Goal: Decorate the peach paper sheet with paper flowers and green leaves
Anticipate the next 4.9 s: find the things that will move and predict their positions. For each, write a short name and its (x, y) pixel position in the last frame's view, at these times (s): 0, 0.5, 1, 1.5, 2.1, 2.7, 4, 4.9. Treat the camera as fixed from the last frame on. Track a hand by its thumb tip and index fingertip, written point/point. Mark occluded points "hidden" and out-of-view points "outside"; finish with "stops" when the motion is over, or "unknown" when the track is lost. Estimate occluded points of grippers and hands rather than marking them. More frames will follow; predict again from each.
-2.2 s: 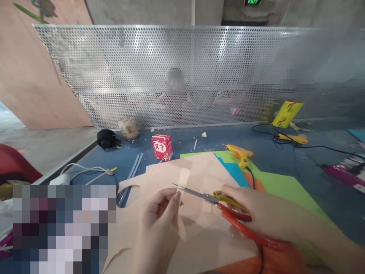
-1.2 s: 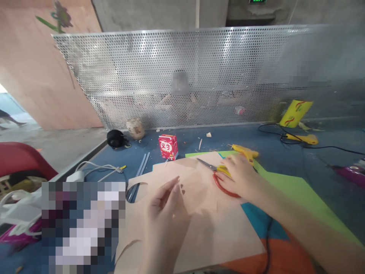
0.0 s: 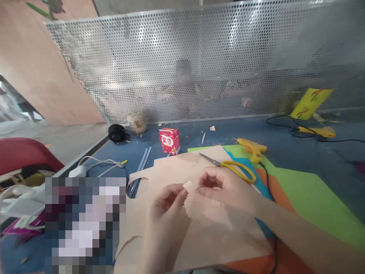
round peach paper flower cutout: (194, 204) (194, 202) (194, 197) (195, 198) (199, 201) (198, 201) (192, 196) (212, 202)
left hand: (186, 190)/(186, 192) (194, 191)/(192, 194) (195, 189)/(197, 198) (194, 191)/(196, 201) (194, 188)/(196, 195) (196, 188)/(195, 196) (185, 184)/(185, 193) (201, 226)/(217, 211)
right hand: (196, 190)/(198, 191) (196, 189)/(198, 183) (194, 188)/(192, 187) (191, 184)/(190, 187) (192, 180)/(191, 180) (194, 178)/(191, 178) (198, 178)/(194, 185) (246, 148)/(251, 150)

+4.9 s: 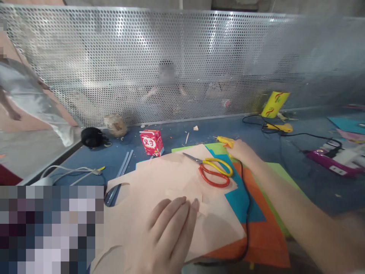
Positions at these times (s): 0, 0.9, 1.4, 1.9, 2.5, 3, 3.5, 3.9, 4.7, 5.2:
yellow hot glue gun: (229, 144) (227, 140) (226, 160) (225, 177) (226, 178) (224, 174) (226, 174) (237, 131) (243, 153) (243, 153)
round peach paper flower cutout: (191, 199) (170, 193) (168, 201) (170, 198) (170, 198) (168, 197) (166, 196) (162, 193) (169, 192) (179, 193)
left hand: (181, 224)/(195, 207) (152, 226)/(173, 206) (148, 230)/(167, 218) (155, 226)/(172, 211) (160, 225)/(175, 210) unknown
right hand: (226, 147)/(229, 147) (229, 155)/(222, 156) unknown

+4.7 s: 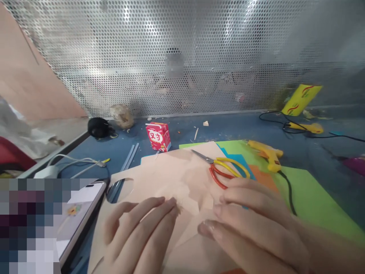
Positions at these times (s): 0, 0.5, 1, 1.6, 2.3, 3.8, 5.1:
round peach paper flower cutout: (178, 198) (189, 201) (192, 203) (193, 203) (194, 205) (202, 215) (203, 212)
left hand: (169, 226)/(176, 216) (179, 228)/(188, 214) (177, 223)/(189, 215) (177, 223)/(189, 215) (176, 227)/(191, 219) (188, 228)/(198, 240) (194, 235)/(206, 240)

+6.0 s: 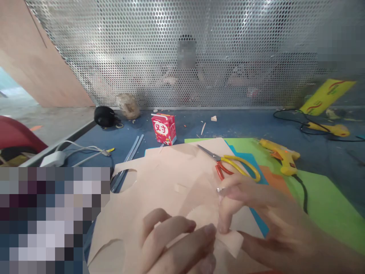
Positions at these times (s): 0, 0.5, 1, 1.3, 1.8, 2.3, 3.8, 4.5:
round peach paper flower cutout: (208, 222) (207, 213) (195, 208) (199, 210) (199, 202) (201, 214) (201, 221) (198, 210)
right hand: (230, 233)/(216, 210) (230, 221)/(224, 186) (252, 161)/(255, 162) (208, 201)/(211, 199) (207, 197)/(216, 200) (208, 216)/(219, 219) (207, 220)/(214, 225) (206, 204)/(208, 210)

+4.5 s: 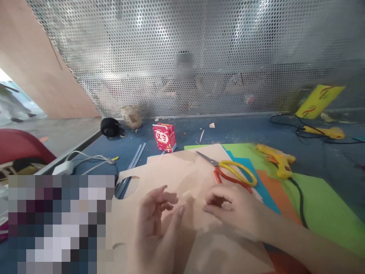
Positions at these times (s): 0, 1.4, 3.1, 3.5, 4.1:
round peach paper flower cutout: (197, 213) hidden (199, 204) (199, 202) (194, 205)
right hand: (204, 207)/(207, 213) (232, 272)/(266, 261) (217, 189)/(230, 196) (201, 214)/(199, 190) (212, 221)/(198, 201)

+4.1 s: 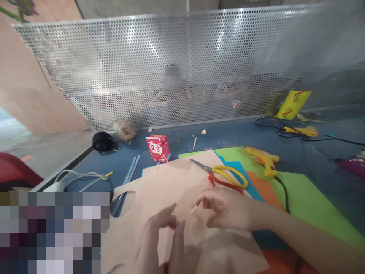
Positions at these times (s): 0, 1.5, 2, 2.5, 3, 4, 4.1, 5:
yellow hot glue gun: (265, 159) hidden (277, 152) (283, 154) stops
round peach paper flower cutout: (191, 213) (197, 189) (197, 189) (197, 189) (197, 189) (197, 189) hidden hidden

